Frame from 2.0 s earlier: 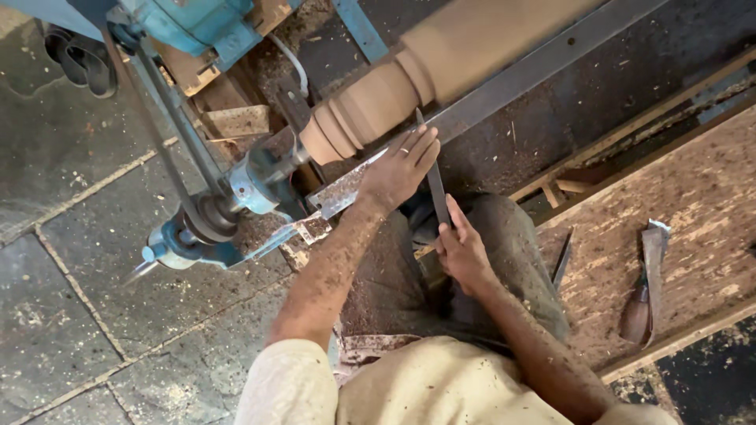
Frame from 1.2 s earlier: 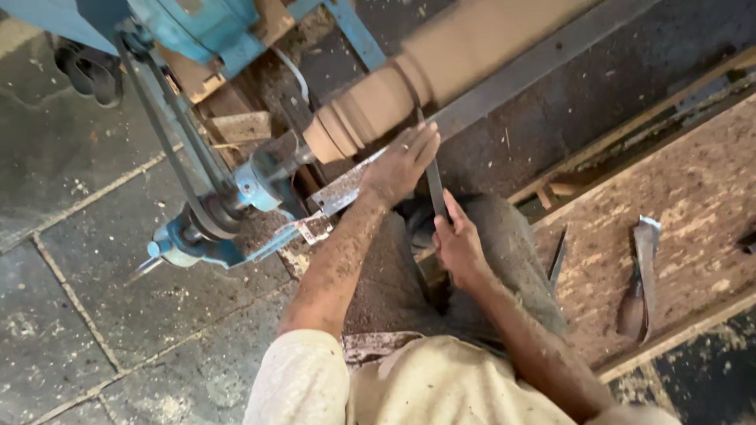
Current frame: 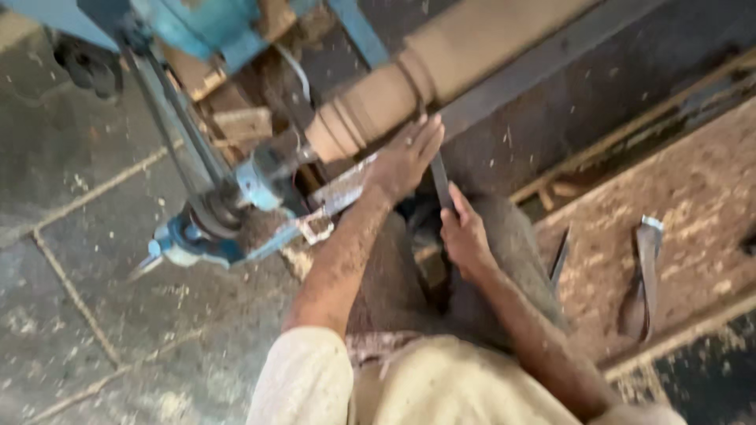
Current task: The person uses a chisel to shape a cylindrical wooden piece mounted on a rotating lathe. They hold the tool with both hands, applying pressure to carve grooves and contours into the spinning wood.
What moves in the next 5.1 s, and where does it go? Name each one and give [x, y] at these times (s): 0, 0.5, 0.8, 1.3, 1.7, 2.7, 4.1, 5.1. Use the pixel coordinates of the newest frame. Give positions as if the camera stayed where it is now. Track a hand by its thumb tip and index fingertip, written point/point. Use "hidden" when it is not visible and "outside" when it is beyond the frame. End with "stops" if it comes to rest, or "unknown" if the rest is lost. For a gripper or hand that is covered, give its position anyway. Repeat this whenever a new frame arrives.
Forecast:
long flat steel chisel: [442, 187] [444, 183] [447, 183] [507, 179] [437, 193] [448, 179] [444, 184] [456, 169]
left hand: [422, 154]/[441, 124] [423, 153]/[440, 123] [422, 146]/[439, 116] [508, 181]/[491, 167] [407, 181]/[415, 147] [409, 166]/[414, 141] [406, 165]/[414, 135] [417, 158]/[408, 132]
right hand: [442, 210]/[446, 182] [444, 210]/[450, 182] [444, 206]/[447, 177] [535, 201]/[542, 170] [446, 226]/[442, 233] [469, 208]/[459, 181] [459, 216]/[452, 189] [479, 191]/[471, 164]

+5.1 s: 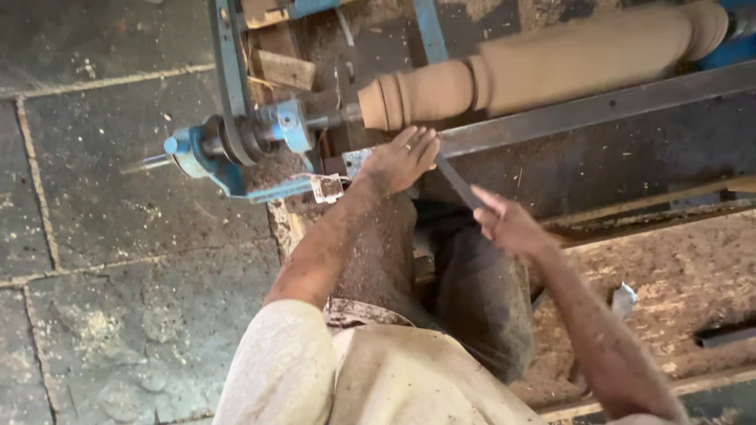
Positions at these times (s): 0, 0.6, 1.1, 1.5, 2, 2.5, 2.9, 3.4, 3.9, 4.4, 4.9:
long flat steel chisel: [462, 189] [444, 197] [442, 198] [439, 197] [429, 198] [436, 198] [443, 195] [450, 194] [460, 187] [442, 200] [437, 197]
left hand: [430, 168]/[431, 141] [417, 170]/[426, 144] [417, 168]/[425, 142] [416, 164]/[425, 140] [418, 164]/[433, 137] [417, 171]/[439, 146] [422, 168]/[436, 141] [425, 167]/[436, 140] [433, 169]/[434, 136] [425, 166]/[434, 142] [433, 166]/[449, 142]
right hand: [478, 215]/[475, 190] [452, 228]/[451, 202] [448, 229]/[447, 203] [444, 227]/[443, 203] [423, 226]/[431, 204] [432, 229]/[440, 204] [443, 227]/[446, 201] [456, 224]/[454, 198] [474, 214]/[466, 188] [443, 227]/[446, 202] [430, 226]/[440, 204]

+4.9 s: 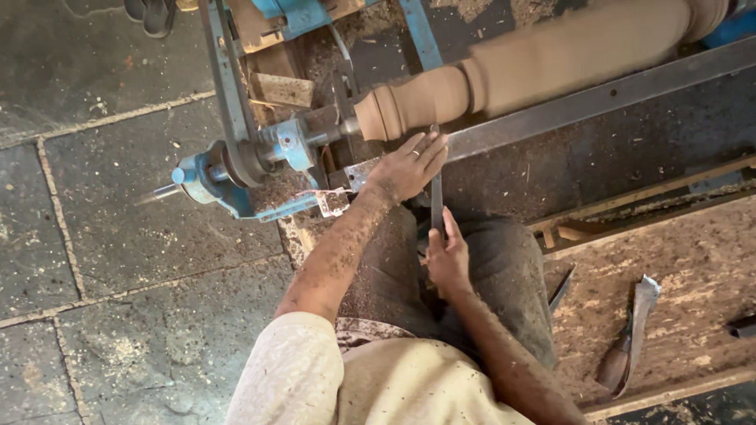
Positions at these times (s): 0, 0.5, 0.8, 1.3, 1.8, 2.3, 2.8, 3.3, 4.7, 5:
long flat steel chisel: [436, 203] [446, 199] [450, 199] [466, 190] [419, 233] [453, 209] [450, 206] [456, 201] [470, 192] [473, 193]
left hand: [430, 172]/[444, 146] [422, 172]/[435, 145] [427, 178]/[430, 148] [436, 181]/[432, 147] [358, 292]/[349, 253] [430, 177]/[458, 160] [427, 178]/[442, 158] [429, 176]/[440, 155] [433, 167]/[433, 149] [436, 167]/[433, 145]
right hand: [431, 233]/[441, 210] [450, 231]/[452, 205] [459, 228]/[456, 201] [482, 210]/[474, 185] [421, 249]/[426, 221] [451, 242]/[453, 218] [452, 241]/[457, 212] [463, 236]/[468, 207] [482, 219]/[476, 189] [489, 212]/[480, 184]

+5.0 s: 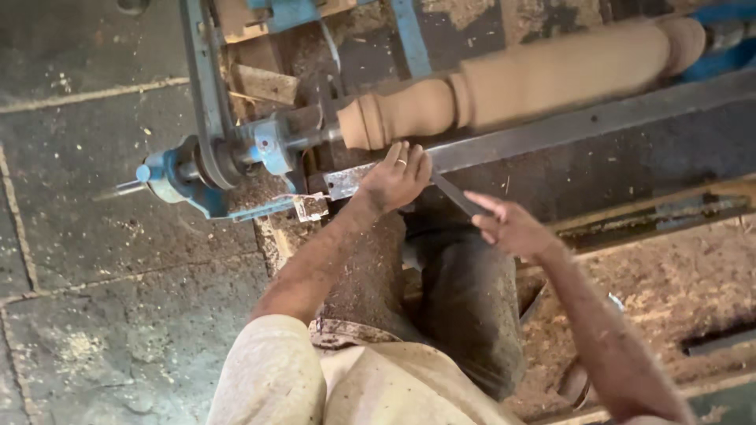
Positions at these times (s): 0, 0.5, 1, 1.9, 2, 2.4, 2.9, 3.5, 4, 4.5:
long flat steel chisel: [464, 202] [437, 211] [451, 210] [438, 207] [443, 206] [455, 204] [460, 200] [468, 199] [441, 206] [456, 203]
left hand: [429, 173]/[427, 151] [424, 178]/[438, 158] [427, 178]/[436, 157] [425, 179]/[442, 157] [427, 178]/[441, 156] [431, 174]/[441, 152] [432, 170]/[438, 149] [432, 168]/[430, 147] [430, 177]/[448, 154] [434, 173]/[443, 151]
right hand: [479, 221]/[471, 193] [434, 245]/[443, 219] [458, 243]/[459, 214] [435, 241]/[443, 215] [444, 244]/[450, 219] [462, 240]/[463, 213] [473, 232]/[471, 204] [481, 221]/[475, 196] [439, 243]/[445, 220] [464, 239]/[465, 213]

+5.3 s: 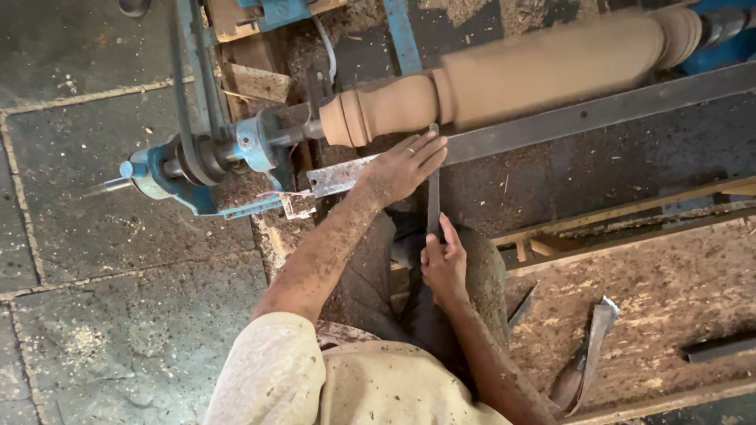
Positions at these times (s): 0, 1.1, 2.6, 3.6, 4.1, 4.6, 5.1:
long flat steel chisel: [433, 203] [437, 204] [366, 246] [422, 207] [436, 203] [448, 194] [422, 213]
left hand: [425, 171]/[441, 148] [413, 174]/[415, 151] [306, 243]/[305, 228] [397, 187]/[413, 164] [408, 180]/[414, 156] [401, 184]/[415, 160] [394, 192]/[406, 169]
right hand: [429, 238]/[435, 214] [449, 235]/[449, 209] [380, 264]/[380, 243] [425, 238]/[429, 212] [445, 226]/[442, 202] [464, 215]/[461, 195] [436, 247]/[435, 219]

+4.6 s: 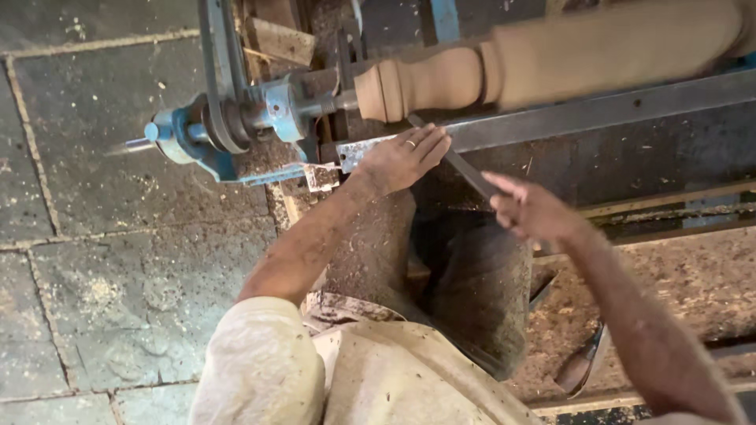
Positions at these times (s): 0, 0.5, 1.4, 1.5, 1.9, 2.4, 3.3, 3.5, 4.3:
long flat steel chisel: [475, 178] [445, 196] [442, 195] [443, 196] [443, 195] [440, 195] [436, 193] [434, 192] [426, 189]
left hand: [424, 164]/[442, 138] [417, 172]/[431, 149] [415, 170]/[430, 146] [415, 169]/[431, 145] [416, 168]/[430, 145] [419, 164]/[428, 144] [415, 165]/[425, 141] [414, 163]/[425, 140] [420, 157]/[435, 132]
right hand: [492, 202]/[489, 179] [457, 234]/[458, 203] [451, 233]/[454, 204] [452, 232]/[455, 203] [449, 232]/[453, 202] [446, 231]/[450, 203] [440, 228]/[444, 201] [436, 226]/[442, 199] [418, 222]/[429, 198]

